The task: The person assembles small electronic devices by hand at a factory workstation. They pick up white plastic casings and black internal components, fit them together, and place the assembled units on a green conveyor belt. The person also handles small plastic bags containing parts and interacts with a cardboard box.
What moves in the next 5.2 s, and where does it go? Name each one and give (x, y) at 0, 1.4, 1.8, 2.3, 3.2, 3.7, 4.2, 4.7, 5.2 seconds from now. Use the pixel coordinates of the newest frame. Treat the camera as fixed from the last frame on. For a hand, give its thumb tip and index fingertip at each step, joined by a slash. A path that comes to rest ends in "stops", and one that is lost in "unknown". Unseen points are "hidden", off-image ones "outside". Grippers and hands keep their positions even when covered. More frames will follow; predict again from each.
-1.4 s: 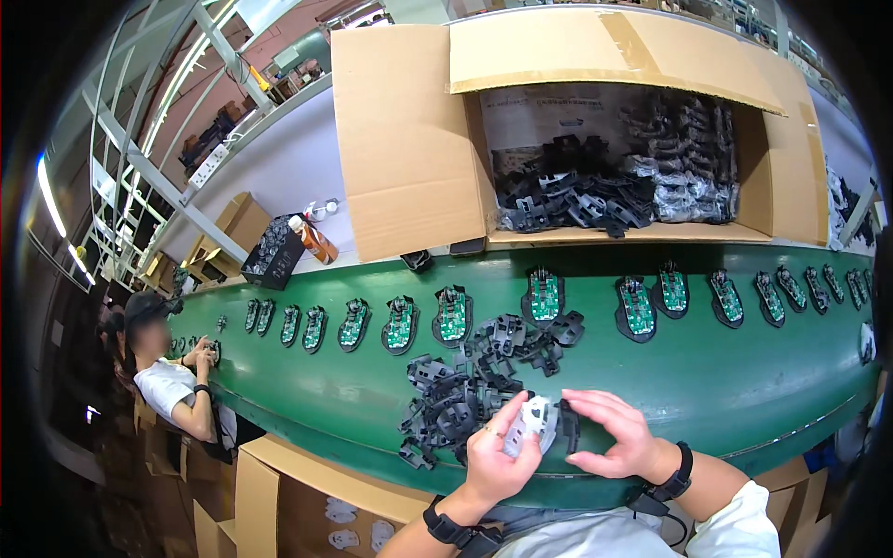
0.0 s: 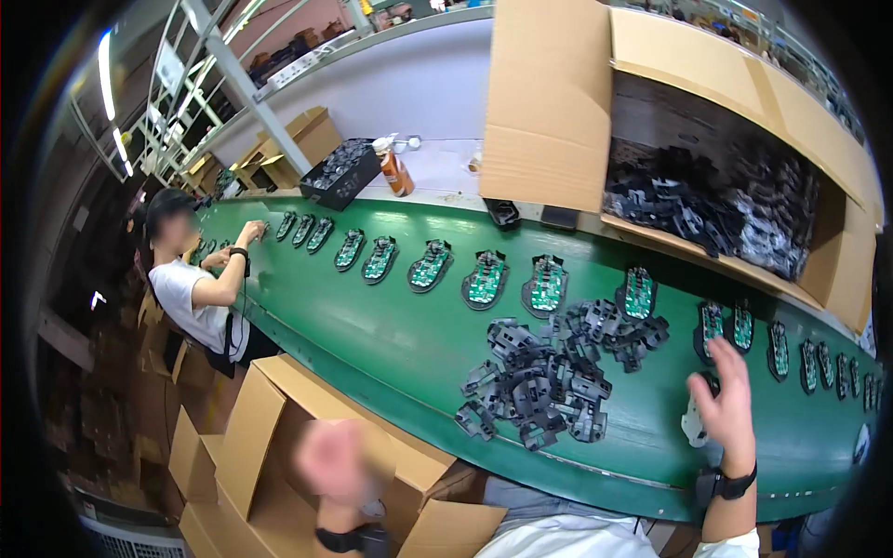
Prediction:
white mouse casing: hidden (323, 481) (403, 361) (357, 373) stops
white mouse casing: hidden (306, 430) (391, 292) (399, 281) stops
bunch of nested white casings: hidden hidden (295, 438) hidden hidden hidden (339, 484) (310, 293) (322, 284)
left hand: (339, 427)/(350, 426) (322, 470)/(327, 431) (365, 334)/(341, 326) (353, 436)/(337, 422) (352, 434)/(331, 421) (350, 430)/(334, 417) (334, 514)/(331, 479) (311, 318)/(291, 286) (288, 353)/(269, 339)
right hand: (698, 383)/(712, 345) (582, 426)/(594, 368) (587, 419)/(594, 365) (584, 424)/(605, 361) (568, 446)/(591, 380) (547, 438)/(566, 373) (573, 436)/(584, 376) (574, 430)/(585, 371) (588, 419)/(597, 360)

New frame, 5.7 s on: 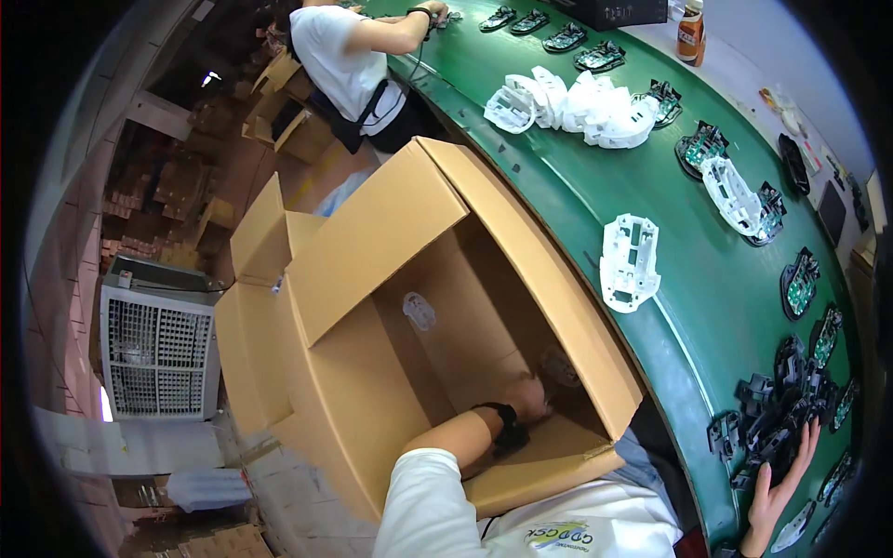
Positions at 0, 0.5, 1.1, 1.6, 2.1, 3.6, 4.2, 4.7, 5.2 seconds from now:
handful of loose white casings: (555, 368) (560, 390) (528, 403) (508, 405) (508, 418) (375, 357) (498, 76) (502, 64) (502, 64)
pile of black plastic pieces: (774, 414) (778, 419) (775, 421) (779, 422) (782, 423) (781, 409) (792, 416) (807, 416) (793, 407)
left hand: (543, 405)/(533, 386) (563, 383)/(565, 368) (525, 391)/(523, 375) (506, 393)/(510, 386) (506, 421)/(507, 425) (368, 387)/(382, 352) (492, 58)/(465, 69) (716, 490)/(791, 442) (721, 435)/(769, 407)

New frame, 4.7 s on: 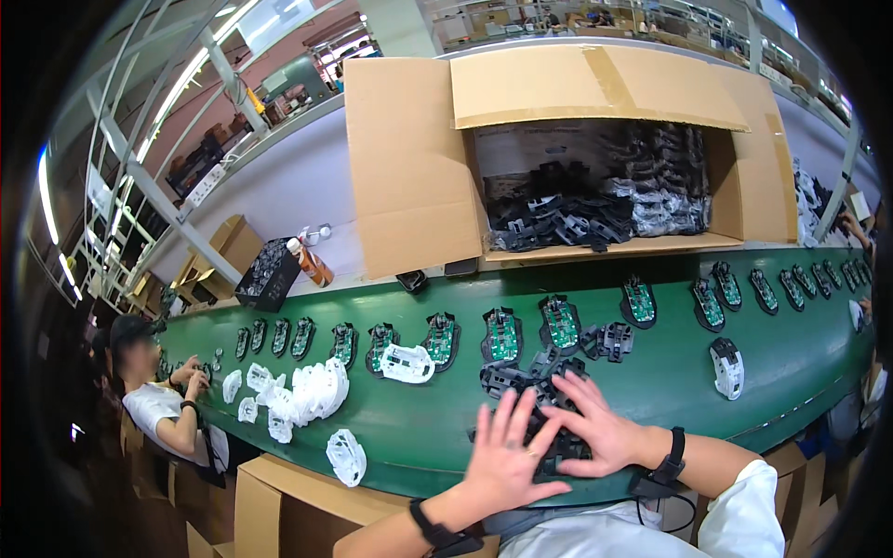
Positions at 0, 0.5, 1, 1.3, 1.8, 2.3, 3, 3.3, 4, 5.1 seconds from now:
white mouse casing: (346, 456) (346, 456) (346, 456) (308, 451) (407, 411) (504, 412) (516, 423) (509, 420) (514, 429) (627, 399)
pile of black plastic pieces: (537, 402) (524, 412) (399, 402) stops
black plastic button piece: hidden hidden (549, 365) (550, 376) (552, 393) (577, 391) (539, 413) (533, 417) (537, 422) (629, 375)
left hand: (565, 487)/(562, 415) (529, 465)/(531, 420) (404, 439)/(380, 387) (331, 454)/(300, 433) (416, 435)/(403, 393) (516, 422)/(500, 396) (529, 434)/(512, 405) (526, 430)/(511, 405) (529, 437)/(519, 416) (356, 370)/(336, 367)
right hand: (565, 466)/(549, 413) (578, 487)/(562, 410) (418, 463)/(397, 412) (527, 415)/(517, 377) (556, 416)/(543, 399) (583, 386)/(589, 370) (537, 441)/(536, 397) (534, 448)/(535, 398) (525, 452)/(529, 414) (502, 371)/(483, 361)

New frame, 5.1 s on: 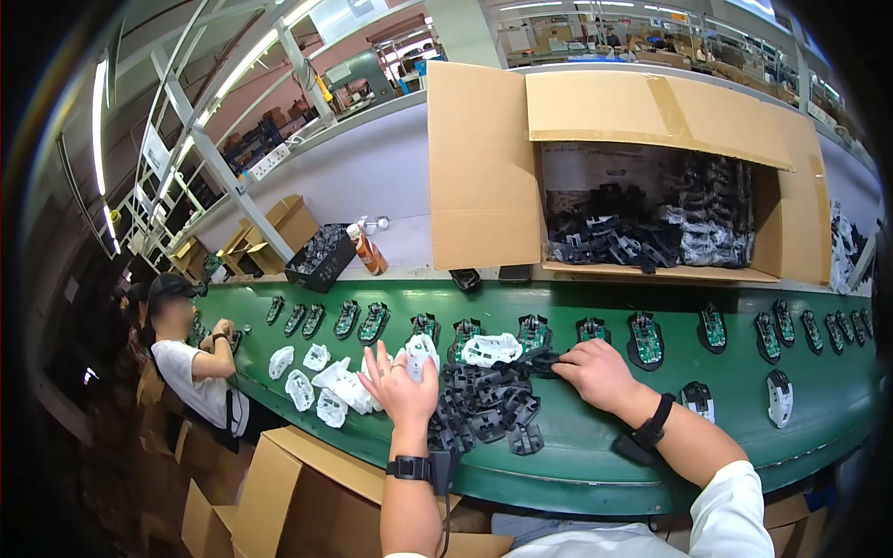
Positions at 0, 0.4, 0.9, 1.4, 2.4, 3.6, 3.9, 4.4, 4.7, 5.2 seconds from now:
white mouse casing: (421, 357) (535, 396) (563, 433) (560, 433) (563, 438) (719, 419) stops
black plastic button piece: (547, 364) (600, 427) (623, 412) (596, 430) (580, 436) (719, 389) stops
white mouse casing: hidden hidden hidden hidden hidden (454, 365) (553, 406) (510, 416) (523, 402) (522, 414)
black plastic button piece: hidden (575, 390) (575, 390) (575, 390) (575, 390) (591, 410) (583, 408) (626, 377) (583, 401) (566, 417)
left hand: (427, 363)/(405, 358) (539, 412)/(524, 382) (578, 444)/(568, 418) (577, 441)/(562, 407) (569, 430)/(564, 420) (481, 383)/(463, 356) (556, 440)/(548, 405) (587, 424)/(573, 378) (568, 441)/(567, 394) (557, 446)/(553, 400)
right hand: (573, 381)/(557, 369) (601, 421)/(597, 412) (620, 427)/(615, 394) (599, 446)/(588, 412) (580, 453)/(582, 423) (587, 440)/(589, 403) (573, 447)/(588, 383) (647, 381)/(619, 365) (587, 431)/(600, 376) (567, 447)/(574, 396)

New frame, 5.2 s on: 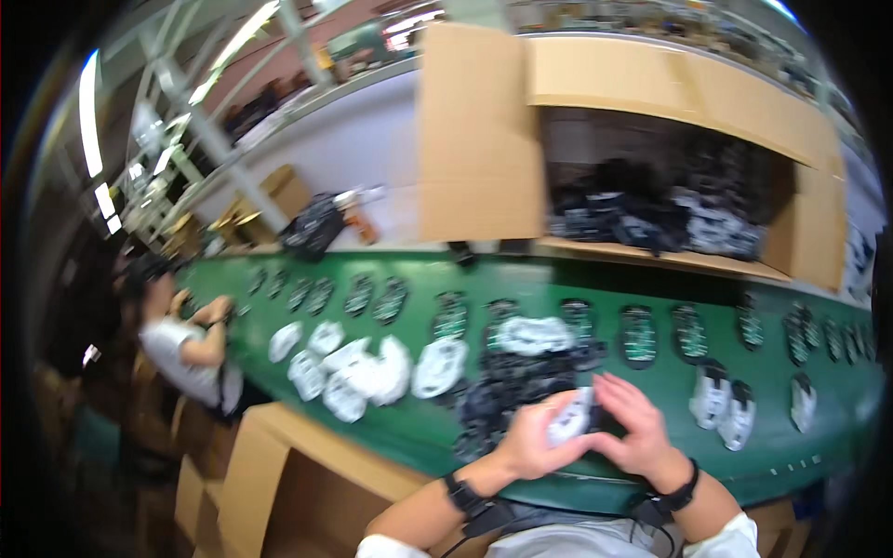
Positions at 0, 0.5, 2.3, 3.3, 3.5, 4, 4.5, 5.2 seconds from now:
white mouse casing: (536, 335) (536, 335) (536, 335) (536, 335) (536, 335) (524, 306) (588, 378) (589, 399)
white mouse casing: (571, 417) (607, 412) (608, 414) (659, 418) (723, 417) stops
black plastic button piece: (600, 413) (624, 413) (643, 408) (668, 389) (690, 391) (737, 394) stops
black plastic button piece: hidden hidden hidden hidden (599, 351) (620, 383) (628, 377) (621, 390)
left hand: (586, 442)/(584, 391) (605, 444)/(589, 417) (433, 534)/(416, 523) (622, 427)/(634, 397) (549, 348)/(564, 328) (555, 332)/(545, 307) (590, 397)/(583, 359) (589, 422)/(585, 388)
right hand: (594, 442)/(607, 389) (606, 433)/(610, 392) (635, 425)/(641, 395) (680, 394)/(686, 373) (646, 396)/(638, 372) (606, 403)/(610, 361) (613, 400)/(629, 354) (596, 422)/(618, 371)

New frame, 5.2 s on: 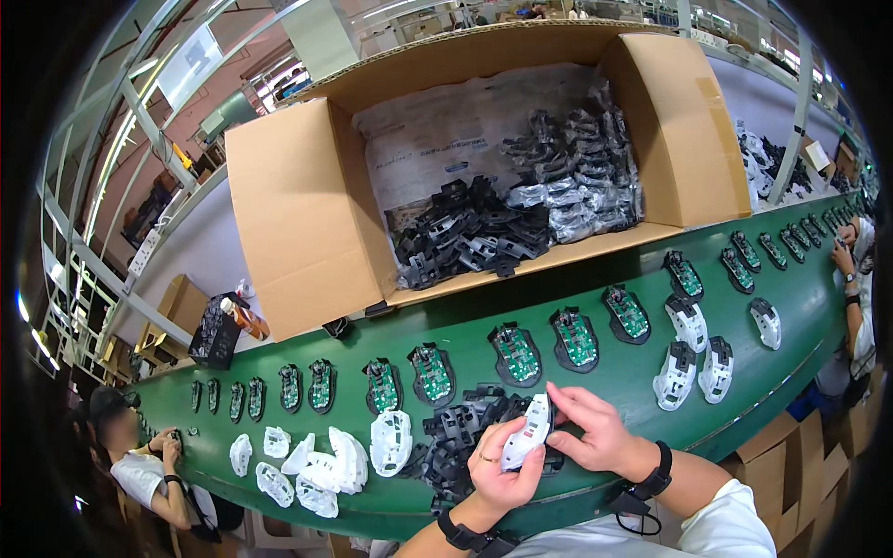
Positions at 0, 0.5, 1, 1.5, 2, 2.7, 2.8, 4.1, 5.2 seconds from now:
white mouse casing: (526, 432) (525, 438) (526, 447) (561, 413) (608, 391) (608, 391) (608, 391) (608, 391) hidden
black plastic button piece: (551, 416) (549, 423) (552, 441) (574, 387) (620, 362) (620, 362) (620, 362) (620, 362) hidden
white mouse casing: (391, 442) (391, 442) (391, 442) (391, 442) (391, 425) (430, 390) (431, 398) (471, 450) (593, 389)
black plastic button piece: hidden hidden hidden hidden hidden hidden hidden (488, 440) (596, 357)
left hand: (539, 445)/(521, 419) (553, 448)/(530, 411) (536, 453)/(531, 429) (533, 433)/(521, 401) (418, 428)/(394, 416) (407, 391)/(408, 374) (403, 398)/(406, 381) (511, 467)/(487, 426) (364, 412)/(360, 402)
right hand: (547, 441)/(548, 389) (551, 445)/(553, 409) (550, 460)/(540, 424) (599, 371)/(586, 370) (541, 468)/(524, 434) (579, 404)/(578, 370) (579, 412)/(577, 376) (495, 470)/(473, 415) (616, 347)/(619, 319)

